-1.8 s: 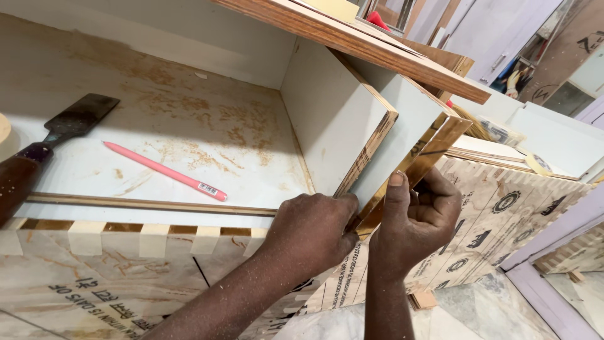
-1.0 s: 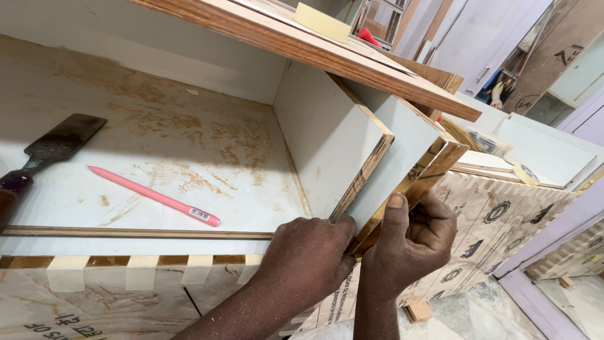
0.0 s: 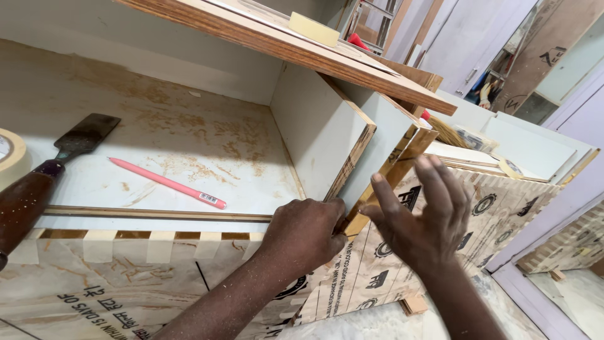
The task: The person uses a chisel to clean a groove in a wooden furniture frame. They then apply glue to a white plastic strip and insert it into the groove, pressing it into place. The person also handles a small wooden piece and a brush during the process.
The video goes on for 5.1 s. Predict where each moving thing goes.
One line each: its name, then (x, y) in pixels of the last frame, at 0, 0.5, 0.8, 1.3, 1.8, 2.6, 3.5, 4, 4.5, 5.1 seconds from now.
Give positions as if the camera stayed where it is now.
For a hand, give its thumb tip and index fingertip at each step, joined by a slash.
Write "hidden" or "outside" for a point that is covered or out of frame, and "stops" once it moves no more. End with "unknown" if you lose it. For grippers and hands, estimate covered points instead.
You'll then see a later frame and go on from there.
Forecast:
gold edge trim strip: (391, 181) (384, 188) (384, 182) (381, 182) (380, 182) (402, 170) (386, 186) (385, 185) (367, 197) (374, 191)
left hand: (343, 247)/(334, 231) (342, 246)/(333, 231) (339, 245)/(331, 231) (339, 243)/(329, 232) (338, 244)/(329, 230) (337, 234)/(338, 231) (335, 226)/(334, 219) (331, 243)/(329, 231) (344, 235)/(330, 221) (345, 240)/(332, 233)
right hand: (365, 209)/(382, 174) (397, 157)/(416, 124) (527, 127)/(464, 103) (463, 164)/(430, 119) (432, 183)/(431, 133) (353, 236)/(371, 207) (345, 233)/(374, 202) (355, 235)/(379, 211) (364, 241)/(367, 228) (361, 236)/(362, 235)

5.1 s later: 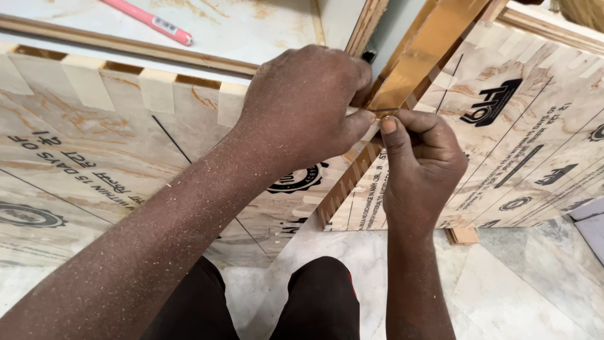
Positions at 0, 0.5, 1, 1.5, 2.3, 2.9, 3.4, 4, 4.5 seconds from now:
gold edge trim strip: (432, 38) (426, 41) outside outside outside outside (466, 0) (454, 9) (436, 0)
left hand: (363, 119)/(346, 107) (363, 114)/(347, 98) (375, 124)/(350, 96) (368, 134)/(349, 98) (364, 128)/(349, 100) (362, 132)/(348, 103) (368, 133)/(350, 109) (349, 129)/(353, 102) (369, 110)/(358, 66)
right hand: (389, 118)/(393, 117) (395, 115)/(392, 112) (408, 100)/(414, 81) (411, 48)/(482, 10) outside outside (400, 65)/(521, 14) (367, 122)/(430, 75) (373, 134)/(388, 107)

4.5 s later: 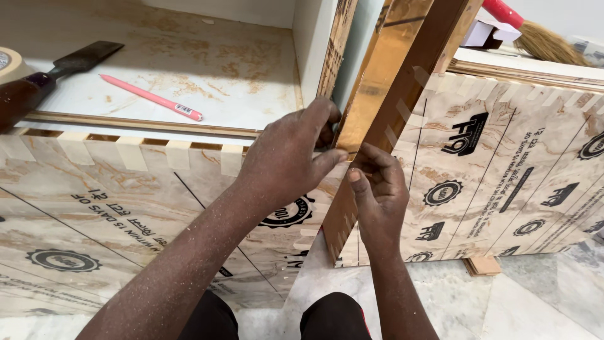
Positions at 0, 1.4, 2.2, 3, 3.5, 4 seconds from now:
gold edge trim strip: (382, 71) (363, 86) (361, 94) (345, 72) (330, 59) (326, 72)
left hand: (343, 154)/(329, 123) (396, 16)/outside (423, 7)/outside (346, 131)/(318, 94) (325, 152)/(314, 129) (318, 165)/(315, 137)
right hand: (351, 172)/(365, 149) (342, 115)/(368, 83) (341, 114)/(368, 82) (326, 155)/(360, 114) (331, 171)/(339, 144) (332, 164)/(341, 145)

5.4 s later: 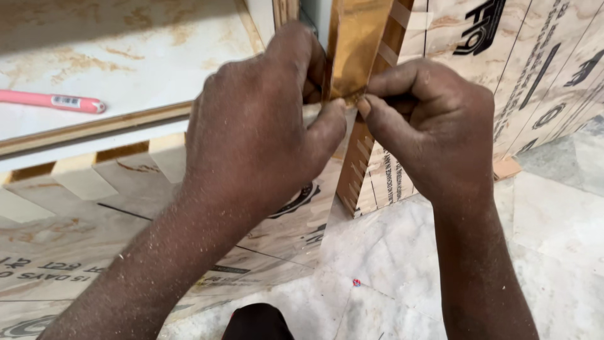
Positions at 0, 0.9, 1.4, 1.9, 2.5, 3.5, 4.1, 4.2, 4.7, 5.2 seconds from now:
gold edge trim strip: (360, 38) (361, 73) (360, 64) (370, 56) (373, 51) (376, 46) (376, 44) (382, 42) (396, 17) outside
left hand: (337, 108)/(310, 73) (328, 99)/(319, 91) (307, 96)/(309, 104) (322, 105)/(308, 104) (322, 104)/(311, 100) (327, 112)/(311, 100) (335, 117)/(314, 91) (342, 119)/(315, 94) (333, 130)/(315, 87) (335, 117)/(320, 80)
right hand: (364, 88)/(371, 95) (368, 99)/(371, 98) (354, 108)/(370, 101) (352, 107)/(371, 110) (357, 110)/(368, 112) (360, 113)/(374, 115) (366, 117)/(369, 113) (360, 115)/(371, 111) (367, 119)/(376, 110) (363, 109)/(383, 99)

